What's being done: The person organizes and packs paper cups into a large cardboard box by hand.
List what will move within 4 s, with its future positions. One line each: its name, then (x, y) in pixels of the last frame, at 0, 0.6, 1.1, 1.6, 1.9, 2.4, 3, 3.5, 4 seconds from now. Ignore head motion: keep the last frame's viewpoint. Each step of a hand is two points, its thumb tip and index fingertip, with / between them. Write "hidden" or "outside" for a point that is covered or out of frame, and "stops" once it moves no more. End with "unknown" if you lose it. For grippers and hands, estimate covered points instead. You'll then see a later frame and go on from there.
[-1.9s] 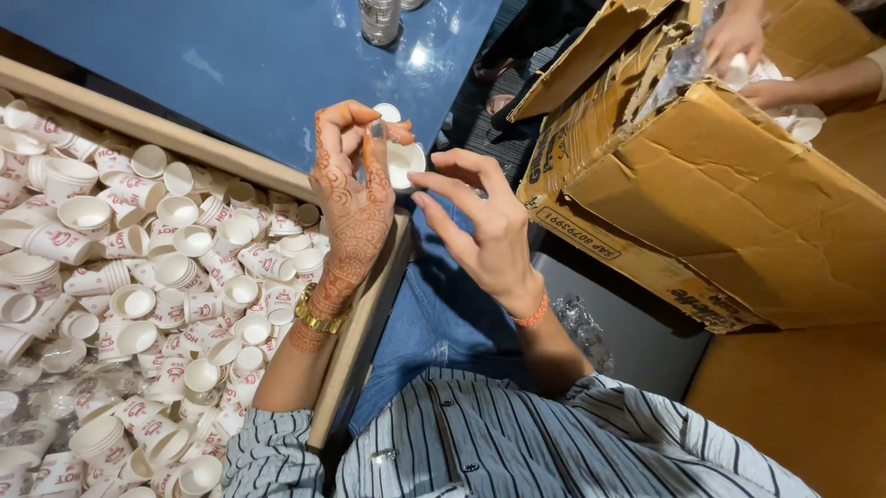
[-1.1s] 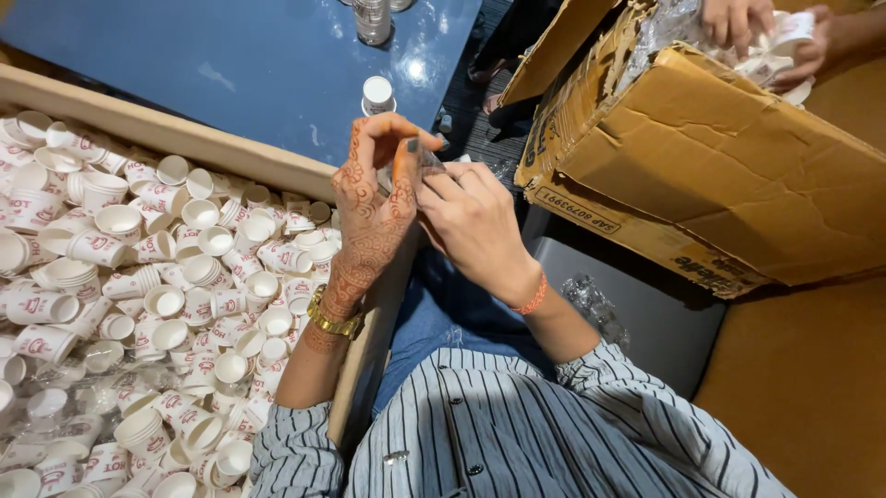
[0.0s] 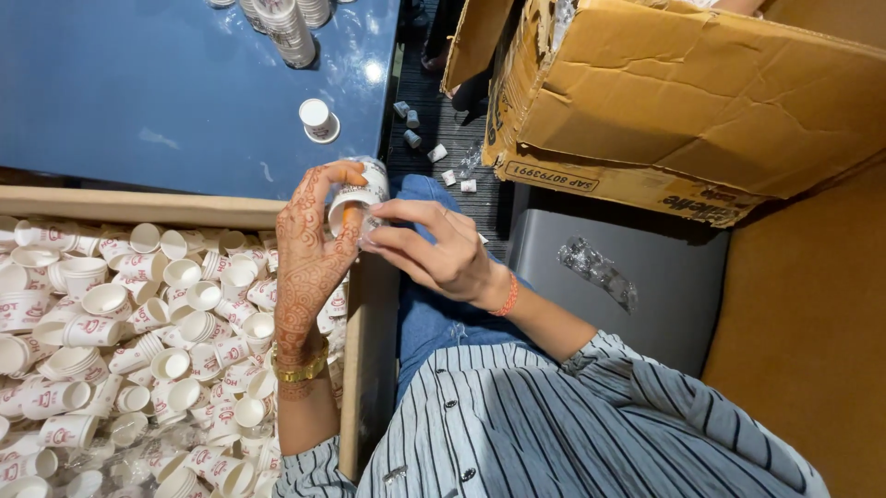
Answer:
plastic-wrapped stack of paper cups: (359, 196) (404, 153) (403, 164) (366, 187) (379, 189) (384, 194) (440, 29) outside outside
left hand: (356, 205)/(356, 182) (408, 234)/(418, 199) (434, 238)/(415, 190) (373, 180)/(324, 143) (396, 199)/(367, 169) (407, 207)/(372, 164) (399, 206)/(385, 180) (400, 198)/(390, 176) (400, 195)/(393, 175)
right hand: (376, 246)/(374, 230) (410, 223)/(420, 151) (411, 220)/(415, 163) (393, 249)/(389, 183) (397, 237)/(412, 188) (414, 271)/(414, 181) (422, 45)/outside outside (367, 12)/outside

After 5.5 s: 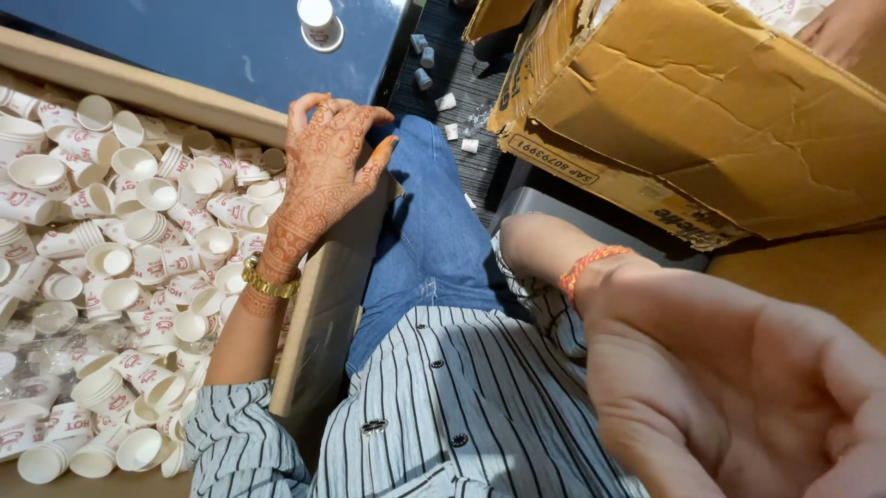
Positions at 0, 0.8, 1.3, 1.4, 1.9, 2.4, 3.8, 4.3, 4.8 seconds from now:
bunch of white printed paper cups: hidden hidden hidden hidden hidden (256, 240) (244, 267) (246, 277) (283, 281)
left hand: (393, 143)/(386, 119) (396, 145)/(390, 122) (235, 195)/(183, 147) (242, 244)/(184, 208) (260, 263)/(215, 227) (274, 245)/(230, 227) (268, 290)/(229, 258) (265, 296)/(213, 267) (287, 305)/(251, 279)
right hand: (724, 451)/(747, 463) outside (183, 175)/(157, 159) (190, 183)/(196, 175) (144, 186)/(142, 180) (153, 180)/(136, 170) (181, 211)/(159, 223) (157, 208)/(100, 235) (41, 240)/outside

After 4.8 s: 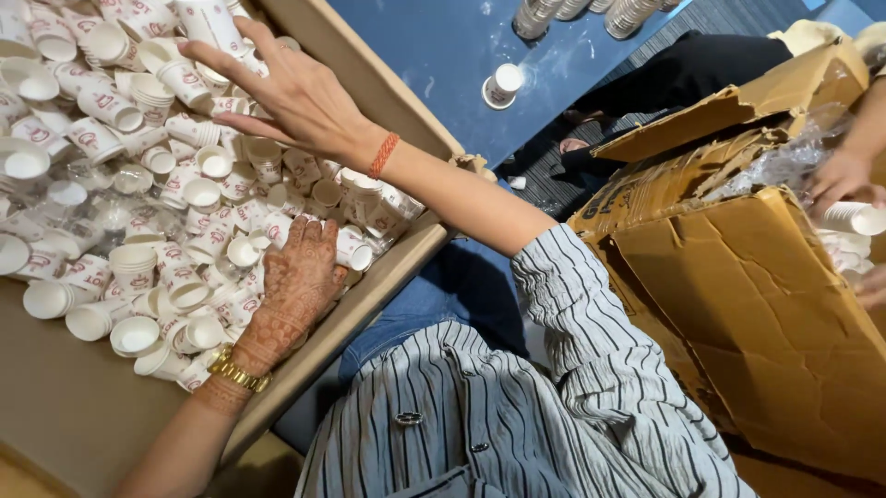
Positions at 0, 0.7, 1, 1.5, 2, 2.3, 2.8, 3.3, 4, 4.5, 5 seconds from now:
short upside-down stack of paper cups: (503, 86) (503, 86) (503, 86) (503, 86) (503, 86) (503, 86) (503, 86) (521, 86) (499, 65) (506, 98) (516, 105)
bunch of white printed paper cups: (352, 250) (354, 244) (345, 227) (343, 216) (342, 216) (344, 203) (351, 203) (352, 205) (352, 209) stops
white printed paper cup: hidden hidden hidden hidden (493, 69) (521, 77) (505, 61) (522, 58) hidden hidden hidden
left hand: (341, 271)/(329, 233) (351, 267)/(334, 221) (350, 251)/(324, 208) (357, 242)/(329, 192) (364, 225)/(336, 194) (365, 217)/(335, 186) (372, 218)/(345, 184) (372, 221)/(348, 187) (373, 226)/(349, 190) (371, 226)/(350, 193) (375, 228)/(356, 197)

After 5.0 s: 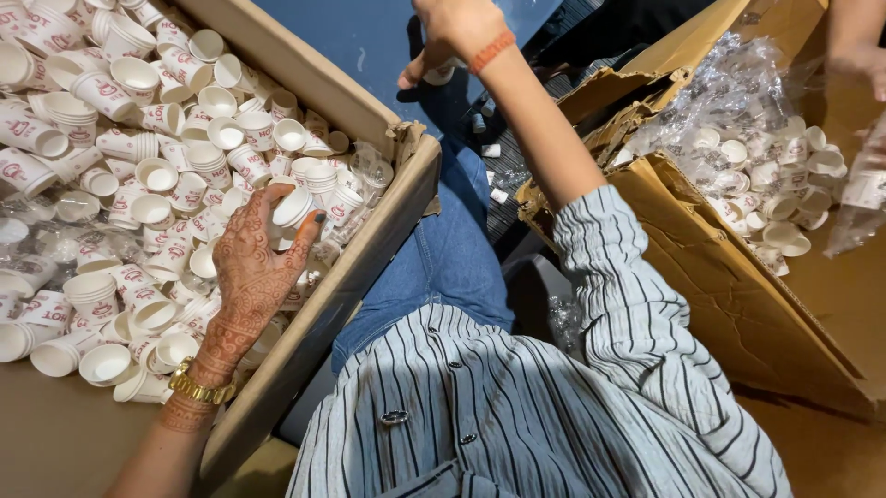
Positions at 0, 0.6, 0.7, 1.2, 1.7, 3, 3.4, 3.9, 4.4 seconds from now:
bunch of white printed paper cups: (293, 208) (296, 212) (298, 210) (270, 220) (263, 224) (277, 224) stops
white printed paper cup: hidden hidden hidden hidden (251, 210) (280, 221) (425, 32) (416, 42) (369, 32)
left hand: (315, 222)/(289, 192) (315, 224)/(289, 194) (317, 223)/(291, 192) (240, 204)/(236, 192) (215, 221)/(208, 211) (251, 230)/(265, 224) (310, 229)/(276, 204) (309, 226)/(284, 199) (306, 223)/(284, 201)
right hand: (406, 80)/(432, 24) (392, 78)/(425, 24) (378, 43)/(414, 30) (298, 163)/(280, 112) (320, 198)/(301, 151) (298, 246)/(279, 178) (413, 60)/(430, 5) (416, 67)/(435, 27) (366, 47)/(377, 9)

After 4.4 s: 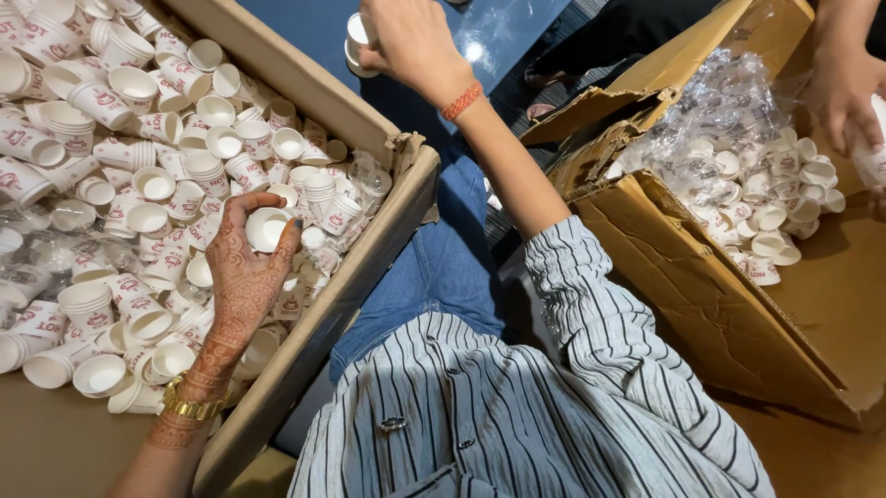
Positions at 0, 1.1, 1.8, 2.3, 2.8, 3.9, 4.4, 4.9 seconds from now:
short upside-down stack of paper cups: (360, 54) (360, 54) (360, 54) (360, 54) (360, 54) (537, 45) (553, 55) (537, 54)
bunch of white printed paper cups: (269, 230) (262, 200) (272, 209) (262, 213) (270, 224) (252, 169) outside (445, 14)
white printed paper cup: hidden (321, 126) (411, 42) hidden hidden hidden hidden hidden
white printed paper cup: hidden hidden hidden (374, 90) (402, 57) hidden hidden hidden
left hand: (296, 223)/(273, 200) (220, 190)/(244, 186) (222, 183)/(258, 188) (199, 182)/(257, 198) (213, 190)/(264, 204) (231, 167)/(239, 152) (413, 3)/outside (454, 32)/outside
right hand: (359, 45)/(369, 8) (341, 146)/(327, 107) (319, 173)/(310, 97) (371, 104)/(374, 58) (401, 65)/(402, 34) (394, 86)/(423, 44) (406, 89)/(436, 45) (420, 84)/(455, 43)

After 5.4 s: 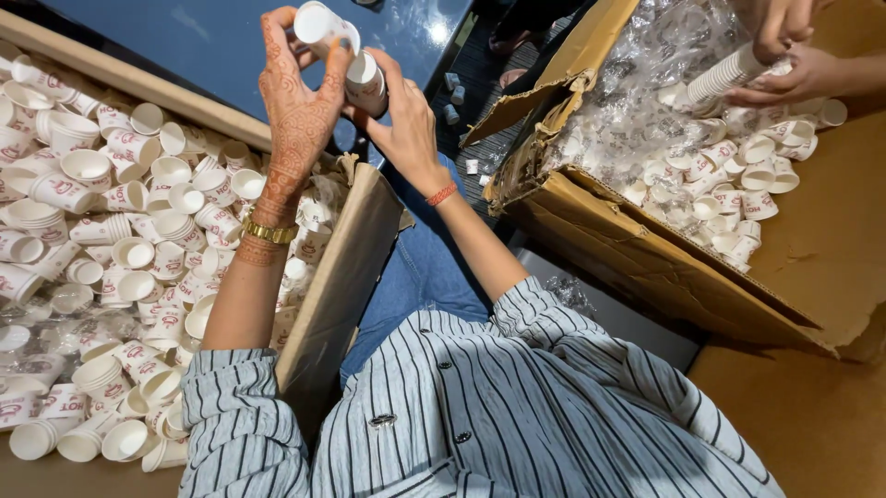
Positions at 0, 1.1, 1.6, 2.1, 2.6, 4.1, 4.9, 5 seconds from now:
short upside-down stack of paper cups: (365, 83) (342, 80) (337, 98) (344, 94) (348, 92) (349, 130) stops
bunch of white printed paper cups: (325, 30) (345, 59) (349, 77) (351, 73) (352, 74) hidden hidden hidden
handful of white printed paper cups: hidden hidden hidden hidden hidden (274, 133) (218, 122) (220, 125)
white printed paper cup: hidden hidden hidden hidden hidden (355, 125) (357, 88) (346, 107)
left hand: (343, 43)/(306, 19) (338, 86)/(302, 28) unknown
right hand: (346, 109)/(372, 50) (346, 104)/(353, 45) (337, 120)/(351, 68) (336, 119)/(356, 70) (337, 121)/(359, 67) (344, 138)/(358, 80) (356, 97)/(360, 51) (341, 113)/(336, 70)

